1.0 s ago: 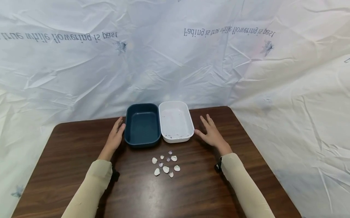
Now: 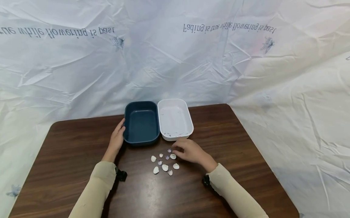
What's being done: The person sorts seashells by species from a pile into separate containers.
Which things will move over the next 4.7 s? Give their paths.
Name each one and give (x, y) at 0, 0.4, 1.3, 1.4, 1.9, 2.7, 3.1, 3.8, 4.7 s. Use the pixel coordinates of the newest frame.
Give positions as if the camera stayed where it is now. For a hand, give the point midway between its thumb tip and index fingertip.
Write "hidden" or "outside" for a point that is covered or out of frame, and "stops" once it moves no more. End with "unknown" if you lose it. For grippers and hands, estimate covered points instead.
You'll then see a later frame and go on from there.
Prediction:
large white seashell: (173, 156) (173, 156) (173, 156) (173, 156) (168, 151) (150, 128) (145, 125) (139, 126) (136, 121)
right hand: (173, 151) (171, 159) (172, 159) (172, 158) (167, 154) (148, 129) (140, 125) (137, 128) (142, 129)

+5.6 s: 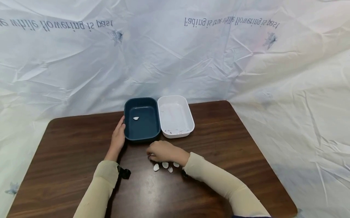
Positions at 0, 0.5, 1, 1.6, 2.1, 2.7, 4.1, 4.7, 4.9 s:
large white seashell: (153, 155) (152, 155) (151, 157) (149, 159) (147, 145) (143, 127) (144, 119) stops
right hand: (149, 159) (151, 159) (149, 161) (149, 164) (143, 149) (139, 131) (142, 122) stops

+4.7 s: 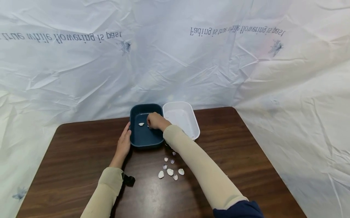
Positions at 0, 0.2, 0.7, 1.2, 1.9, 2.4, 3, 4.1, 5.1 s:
large white seashell: (161, 174) (161, 174) (161, 174) (161, 174) (161, 174) (161, 174) (161, 175) (158, 165) (154, 149)
right hand: (149, 128) (148, 127) (149, 124) (156, 135) (158, 164) (159, 177) (160, 180) (154, 171) (151, 153)

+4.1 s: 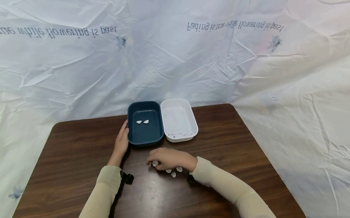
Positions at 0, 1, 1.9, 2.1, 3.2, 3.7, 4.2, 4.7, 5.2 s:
large white seashell: (155, 163) (151, 146) (152, 126) (153, 124) hidden (154, 122) stops
right hand: (151, 168) (148, 151) (149, 127) (150, 126) (150, 123) (150, 121) (150, 131) (156, 150) (166, 167)

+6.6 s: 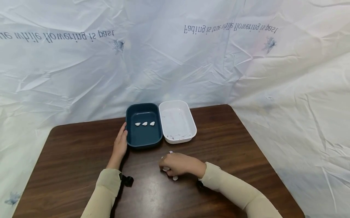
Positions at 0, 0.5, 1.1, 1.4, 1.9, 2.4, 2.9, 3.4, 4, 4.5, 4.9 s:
large white seashell: (166, 169) (161, 162) (152, 152) (150, 142) (142, 135) (138, 131) (135, 133) (137, 132) stops
right hand: (165, 173) (160, 167) (150, 156) (147, 146) (139, 137) (136, 134) (133, 135) (134, 131) (143, 145) (164, 164) (176, 175)

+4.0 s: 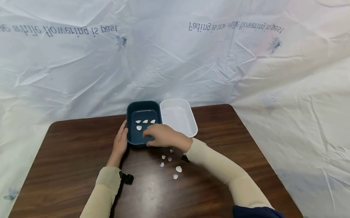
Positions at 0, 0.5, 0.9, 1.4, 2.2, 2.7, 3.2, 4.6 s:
large white seashell: (179, 169) (179, 169) (179, 169) (180, 170) (178, 169) (171, 162) (164, 153) (145, 128)
right hand: (144, 144) (165, 163) (177, 174) (180, 176) (178, 174) (171, 167) (164, 158) (142, 130)

